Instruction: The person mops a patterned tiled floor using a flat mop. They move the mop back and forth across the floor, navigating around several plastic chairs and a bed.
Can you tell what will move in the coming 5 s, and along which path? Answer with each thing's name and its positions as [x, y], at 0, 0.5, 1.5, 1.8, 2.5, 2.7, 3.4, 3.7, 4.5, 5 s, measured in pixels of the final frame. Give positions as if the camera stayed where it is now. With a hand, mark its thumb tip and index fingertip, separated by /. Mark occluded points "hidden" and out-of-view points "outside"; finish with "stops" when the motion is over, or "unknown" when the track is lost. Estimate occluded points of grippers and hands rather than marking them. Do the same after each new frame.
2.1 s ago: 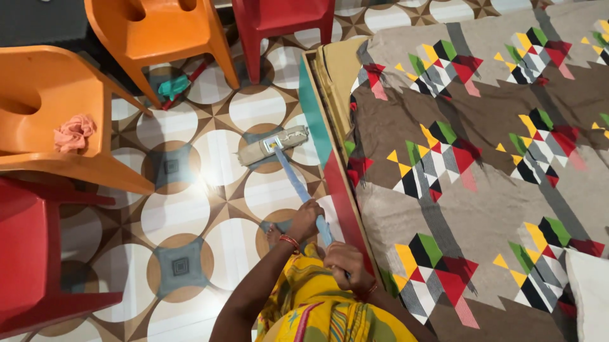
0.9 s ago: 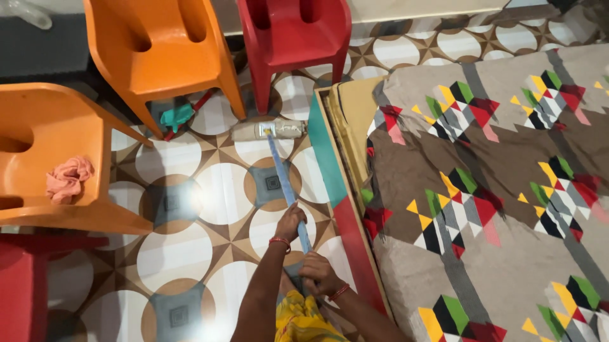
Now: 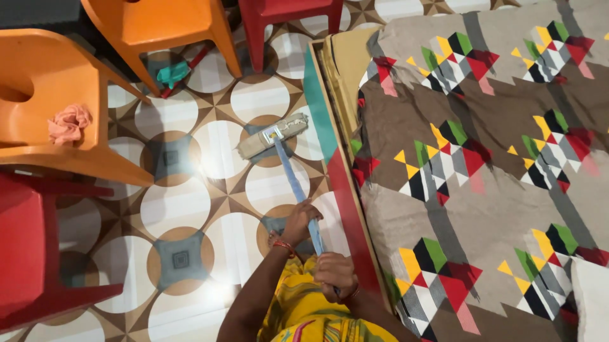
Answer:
flat mop with blue handle: [291, 176] [267, 136] [293, 204] [281, 177] [281, 146] [299, 178] [298, 198] [279, 174] [309, 180] [303, 200]
left hand: [314, 224]/[317, 219] [286, 173]/[291, 173] [308, 237]/[313, 237] [302, 223]/[305, 223] [299, 189]/[304, 186] [321, 218]/[322, 215] [314, 235]/[316, 231] [299, 224]/[303, 219] [328, 216]/[330, 214] [322, 239]/[326, 235]
right hand: [323, 279]/[319, 279] [282, 212]/[282, 211] [315, 305]/[308, 304] [298, 289]/[297, 288] [305, 233]/[301, 231] [331, 268]/[326, 268] [322, 297]/[318, 296] [297, 287]/[294, 284] [345, 263]/[339, 265] [346, 307]/[339, 304]

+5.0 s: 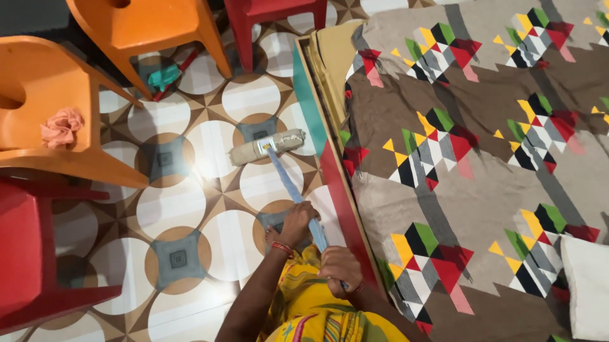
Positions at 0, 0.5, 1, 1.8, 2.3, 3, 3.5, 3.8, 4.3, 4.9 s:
flat mop with blue handle: [287, 181] [260, 137] [264, 141] [271, 180] [244, 142] [265, 164] [265, 182] [248, 168] [240, 133] [287, 186]
left hand: [311, 224]/[314, 219] [285, 188]/[290, 186] [287, 187]/[291, 185] [298, 228]/[305, 223] [276, 190]/[281, 189] [292, 202]/[294, 199] [292, 223]/[296, 219] [273, 222]/[282, 218] [267, 176]/[271, 175] [307, 218]/[307, 216]
right hand: [328, 275]/[321, 274] [286, 231]/[285, 226] [291, 224]/[291, 225] [312, 280]/[310, 278] [275, 223]/[275, 225] [300, 246]/[298, 244] [304, 280]/[301, 275] [280, 270]/[282, 269] [270, 209]/[269, 209] [314, 268]/[309, 268]

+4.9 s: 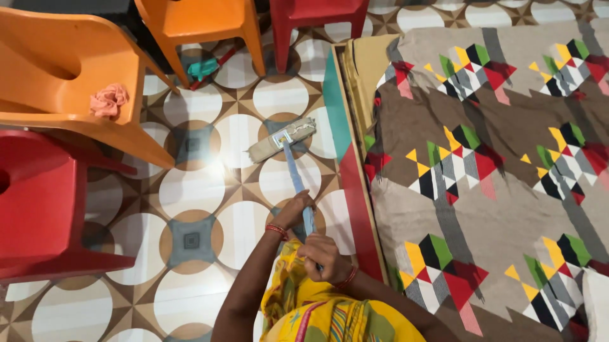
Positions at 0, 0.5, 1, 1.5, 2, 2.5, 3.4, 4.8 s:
flat mop with blue handle: [295, 176] [278, 156] [278, 115] [308, 153] [303, 162] [290, 113] [316, 176] [314, 154]
left hand: [311, 212]/[311, 210] [290, 201]/[294, 198] [294, 163]/[296, 161] [323, 197]/[329, 196] [320, 215]/[322, 213] [308, 162]/[311, 163] [328, 218]/[333, 217] [329, 195]/[334, 195]
right hand: [308, 255]/[304, 255] [283, 242]/[280, 240] [291, 196]/[289, 194] [331, 232]/[326, 229] [326, 253]/[318, 254] [308, 192]/[303, 189] [347, 253]/[340, 254] [340, 228]/[335, 229]

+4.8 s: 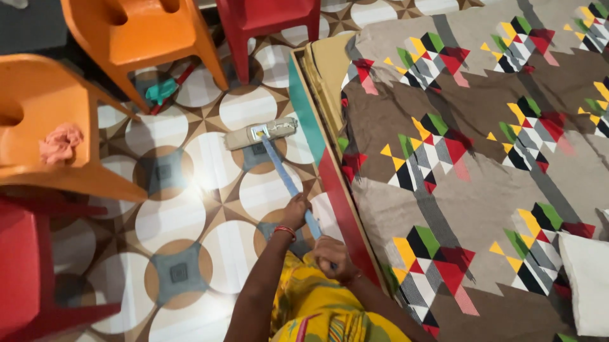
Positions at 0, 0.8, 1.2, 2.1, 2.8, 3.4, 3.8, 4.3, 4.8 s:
flat mop with blue handle: [285, 175] [276, 176] [256, 153] [283, 229] [231, 180] [245, 195] [270, 238] [227, 213] [203, 159]
left hand: [307, 211]/[312, 210] [302, 231]/[311, 226] [282, 195]/[284, 197] [320, 256]/[316, 255] [266, 221]/[264, 221] [280, 227]/[278, 225] [302, 259]/[302, 254] [270, 258]/[273, 251] [241, 192]/[244, 190]
right hand: [319, 253]/[314, 256] [324, 267]/[320, 269] [280, 230]/[278, 230] [340, 327]/[336, 328] [256, 271]/[254, 269] [287, 283]/[283, 282] [333, 328]/[327, 330] [288, 321]/[287, 320] [257, 232]/[254, 230]

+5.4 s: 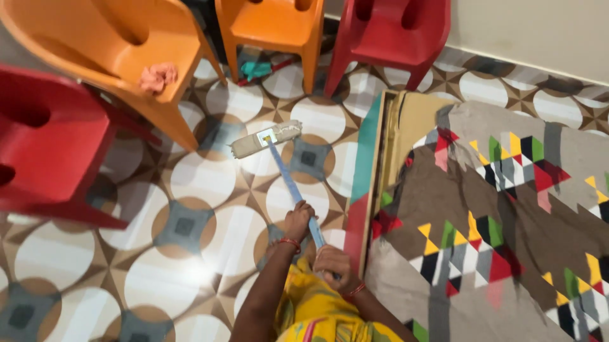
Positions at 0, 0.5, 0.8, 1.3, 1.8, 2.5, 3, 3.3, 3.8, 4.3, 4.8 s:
flat mop with blue handle: [287, 179] [280, 194] [260, 158] [245, 109] [272, 148] [252, 135] [218, 100] [227, 111] [271, 165] [254, 155] [236, 121]
left hand: [315, 219]/[314, 216] [308, 233]/[306, 230] [292, 201]/[290, 198] [263, 150]/[270, 144] [309, 189]/[306, 186] [288, 177]/[288, 175] [252, 141]/[251, 138] [263, 155]/[264, 151] [314, 196]/[309, 193] [305, 190]/[299, 189] [279, 149]/[277, 147]
right hand: [325, 269]/[318, 269] [319, 291]/[314, 291] [299, 244]/[297, 242] [272, 178]/[269, 175] [328, 224]/[324, 222] [303, 202]/[301, 203] [254, 159]/[249, 157] [272, 179]/[267, 177] [338, 237]/[332, 235] [321, 229]/[322, 229] [294, 165]/[291, 165]

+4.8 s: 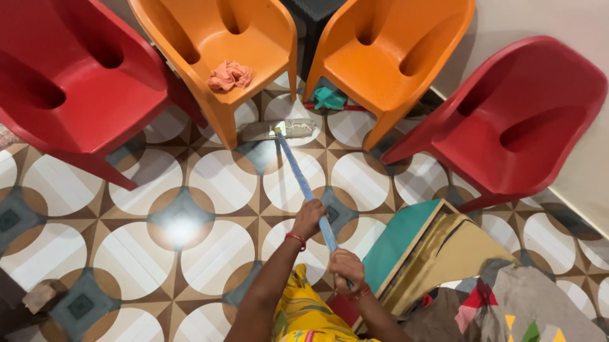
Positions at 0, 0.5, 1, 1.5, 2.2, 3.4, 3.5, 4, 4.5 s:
flat mop with blue handle: [300, 177] [309, 232] [274, 312] [193, 246] [225, 289] [140, 208] [140, 207] [168, 281] outside
left hand: [325, 216]/[324, 213] [333, 259]/[332, 256] [334, 339]/[322, 324] [249, 273]/[245, 274] [277, 291]/[271, 291] [188, 245]/[185, 243] [186, 241]/[182, 238] [229, 304]/[223, 302] outside
right hand: [336, 272]/[333, 270] outside outside outside outside [153, 326]/[151, 322] [153, 327]/[151, 320] outside outside

